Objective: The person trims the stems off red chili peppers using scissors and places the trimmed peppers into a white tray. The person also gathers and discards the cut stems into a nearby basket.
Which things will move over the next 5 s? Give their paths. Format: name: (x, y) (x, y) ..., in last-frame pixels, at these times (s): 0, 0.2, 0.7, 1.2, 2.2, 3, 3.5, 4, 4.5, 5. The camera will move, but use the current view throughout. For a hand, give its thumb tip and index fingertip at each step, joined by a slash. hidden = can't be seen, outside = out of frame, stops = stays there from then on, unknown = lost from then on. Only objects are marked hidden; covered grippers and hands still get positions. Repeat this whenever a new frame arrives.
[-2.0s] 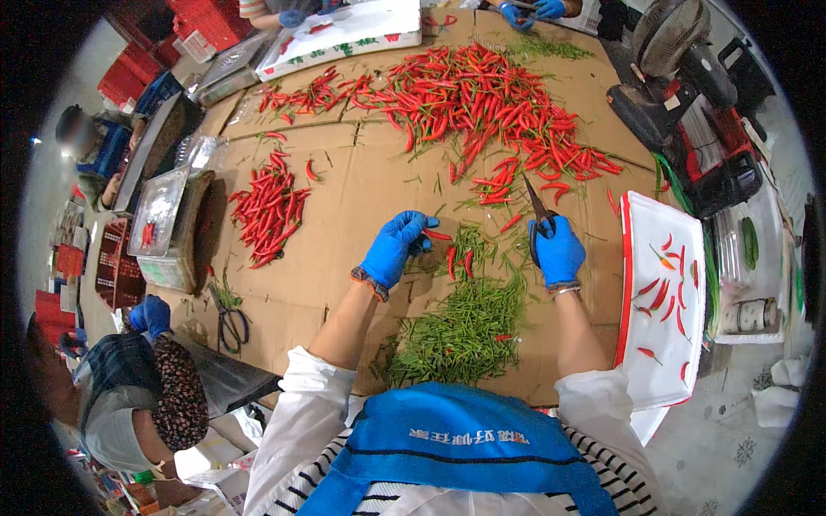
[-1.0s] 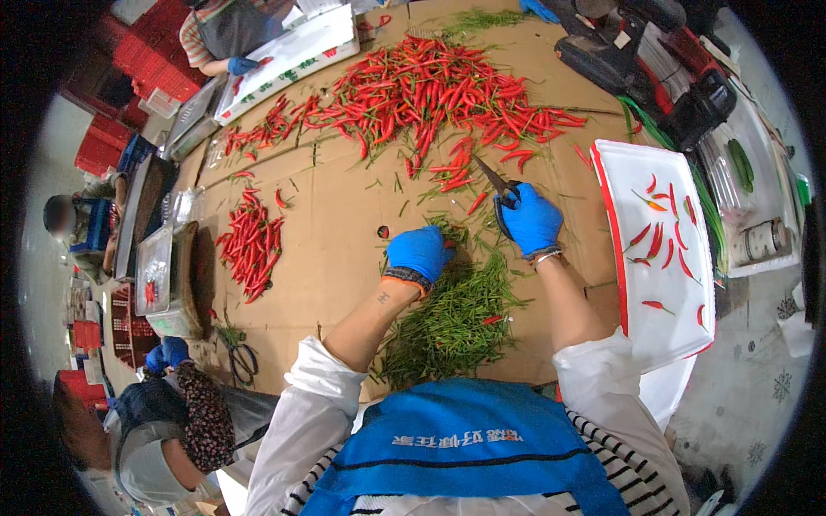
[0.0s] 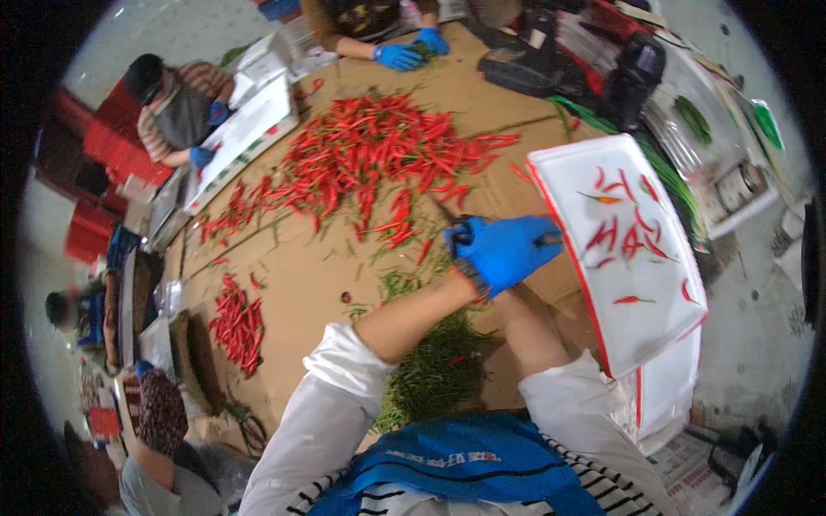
handful of red chili peppers: hidden hidden (384, 241) (376, 212) (379, 206) (394, 224) (377, 199) (367, 196) (396, 205) (353, 229)
left hand: (545, 251)/(540, 223) (401, 246)/(406, 233) (380, 246)/(382, 235) (358, 207)/(371, 197) (384, 205)/(378, 205) (410, 223)/(411, 220) (387, 198)/(388, 194) (358, 178)/(367, 178) (377, 194)/(386, 189) (355, 210)/(362, 207)
right hand: (452, 237)/(452, 228) (447, 233)/(458, 225) (444, 236)/(457, 227) (440, 241)/(455, 227) (439, 240)/(455, 233) (431, 246)/(451, 226) (437, 241)/(455, 231) stops

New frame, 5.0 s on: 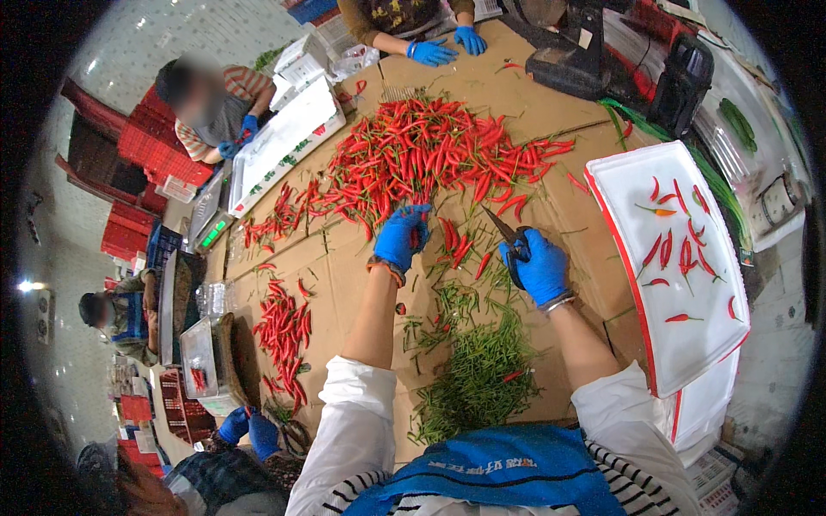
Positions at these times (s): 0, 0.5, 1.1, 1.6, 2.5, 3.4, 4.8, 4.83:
handful of red chili peppers: (418, 230) (444, 234) (456, 212) (465, 219) (465, 214) (412, 228) (444, 224) (446, 224)
left hand: (421, 210)/(428, 207) (452, 223)/(439, 219) (443, 187)/(454, 196) (451, 189)/(462, 202) (446, 197)/(461, 201) (388, 214)/(402, 215) (449, 230)/(443, 231) (449, 229)/(443, 229)

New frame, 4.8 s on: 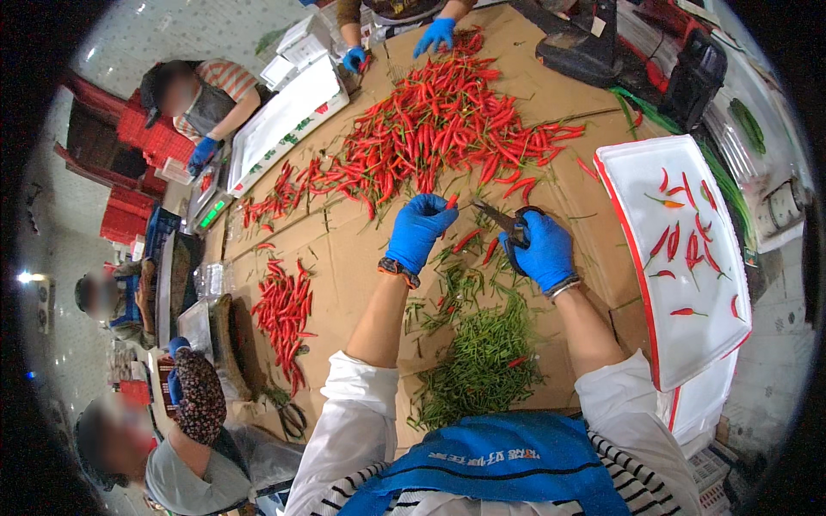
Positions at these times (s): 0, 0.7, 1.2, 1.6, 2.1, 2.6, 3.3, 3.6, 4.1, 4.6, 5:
black scissors: (507, 224) (510, 224) (508, 224) (515, 223) (519, 218) (496, 198) (534, 211) (512, 221) stops
handful of red chili peppers: (452, 204) (469, 212) (467, 217) (456, 214) (450, 234) (608, 209) (479, 223) (454, 205) (468, 211) (295, 281) hidden
red chili pepper: hidden (465, 240) (465, 240) (465, 240) (461, 222) (613, 164) (670, 254) hidden hidden hidden hidden
red chili pepper: (490, 250) (490, 250) (490, 250) (490, 250) (490, 250) (487, 238) (482, 222) (465, 210) (480, 210) hidden hidden
left hand: (455, 209)/(448, 210) (470, 222)/(468, 211) (470, 227)/(475, 218) (460, 221)/(460, 216) (457, 237)/(465, 222) (631, 189)/(631, 181) (489, 235)/(479, 230) (463, 202)/(465, 205) (482, 216)/(480, 210) (325, 291)/(310, 282) (426, 224)/(411, 228)
right hand: (506, 236)/(519, 219) (509, 235)/(521, 223) (504, 239)/(521, 216) (512, 232)/(523, 220) (512, 228)/(526, 216) (511, 231)/(522, 214) (520, 221)/(535, 213) (505, 236)/(522, 216) (504, 236)/(521, 219) (512, 228)/(528, 220) (510, 232)/(526, 226)

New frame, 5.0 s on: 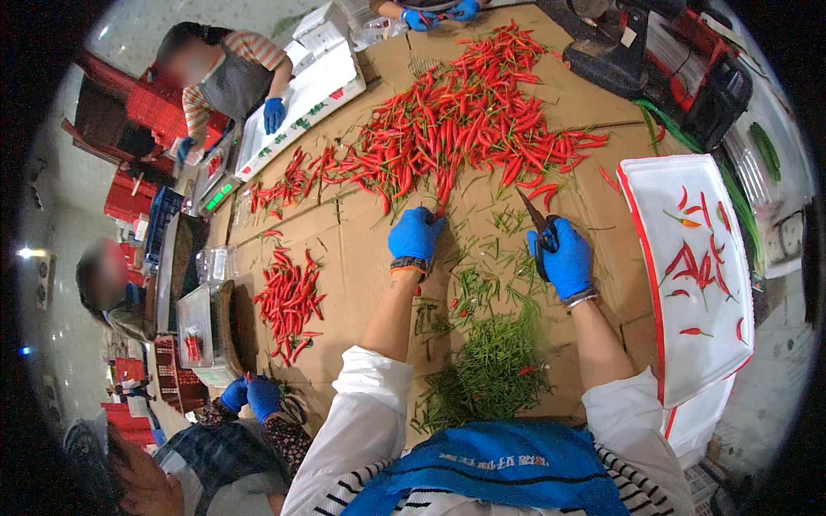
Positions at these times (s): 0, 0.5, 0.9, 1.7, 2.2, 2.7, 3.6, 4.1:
black scissors: (539, 224) (528, 222) (584, 219) (590, 218) (587, 216) (603, 253) (605, 262) (605, 262)
large heap of green stems: (488, 368) (488, 368) (488, 368) (488, 368) (493, 361) (498, 355) (500, 354) (504, 340)
red chili pepper: (439, 213) (528, 225) hidden hidden hidden hidden hidden hidden
left hand: (444, 220)/(428, 222) (515, 229)/(510, 229) (585, 216)/(584, 190) (540, 275)/(553, 260) (503, 293)/(515, 270) (449, 389)/(452, 328) (486, 424)/(481, 380) (502, 375)/(462, 329)
right hand: (531, 237)/(547, 231) (526, 236)/(540, 225) (578, 216)/(574, 217) (575, 223)/(572, 225) (576, 218)/(571, 225) (604, 271)/(621, 251) (530, 414)/(540, 359) (524, 345)/(542, 283)

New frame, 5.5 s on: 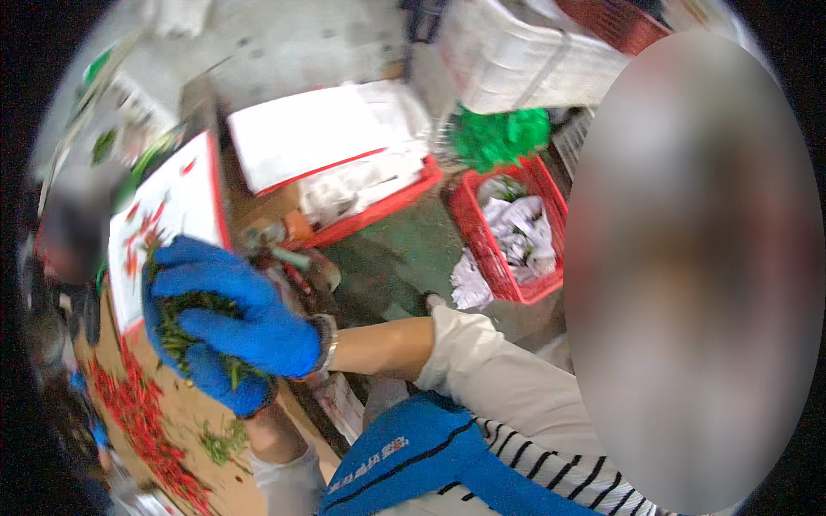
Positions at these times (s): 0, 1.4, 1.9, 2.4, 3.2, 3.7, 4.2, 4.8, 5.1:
black scissors: (165, 367) (165, 367) (165, 367) (165, 367) (165, 367) (165, 367) (177, 336) (180, 342) (170, 339)
small handful of green stems: (225, 442) (230, 439) (221, 443) (195, 444) hidden hidden hidden hidden hidden
left hand: (191, 347)/(174, 289) (247, 442)/(219, 462) (213, 436)/(206, 432) (189, 448)/(178, 429) (468, 182)/(468, 167) (259, 410)/(256, 401) (260, 457)/(259, 453) stops
right hand: (192, 328)/(165, 292) (285, 428)/(231, 412) (225, 439)/(200, 435) (188, 443)/(171, 434) (526, 180)/(521, 177) (207, 330)/(194, 323) (188, 326)/(180, 306) (204, 320)/(192, 303) (193, 318)/(192, 310)

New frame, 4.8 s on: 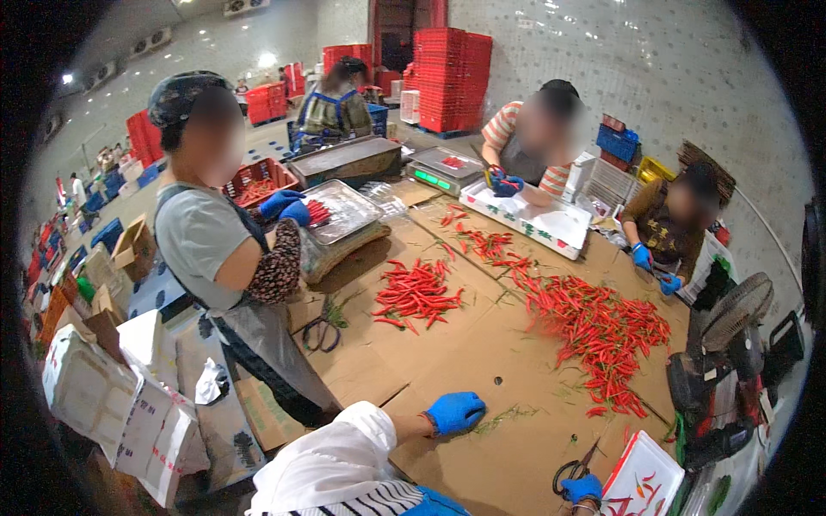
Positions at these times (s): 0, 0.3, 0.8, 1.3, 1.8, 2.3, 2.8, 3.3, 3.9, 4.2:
black scissors: (580, 468) (591, 462) (611, 426) (601, 432) (600, 434) (602, 423) (593, 439) (597, 436) (595, 473) (581, 437)
left hand: (480, 415)/(481, 412) (482, 415)/(485, 410) (495, 356)/(496, 359) (577, 321)/(552, 294) (583, 345)/(573, 302) (580, 342)/(580, 313) (567, 379)/(585, 361) (563, 384)/(574, 357) (558, 439)/(575, 430) (539, 390)/(544, 382)
right hand: (563, 484)/(580, 485) (575, 477)/(578, 480) (599, 434)/(601, 437) (590, 443)/(582, 453) (578, 451)/(577, 458) (584, 440)/(583, 440) (580, 444)/(574, 446) (582, 441)/(583, 440) (577, 474)/(577, 476) (566, 437)/(567, 438)

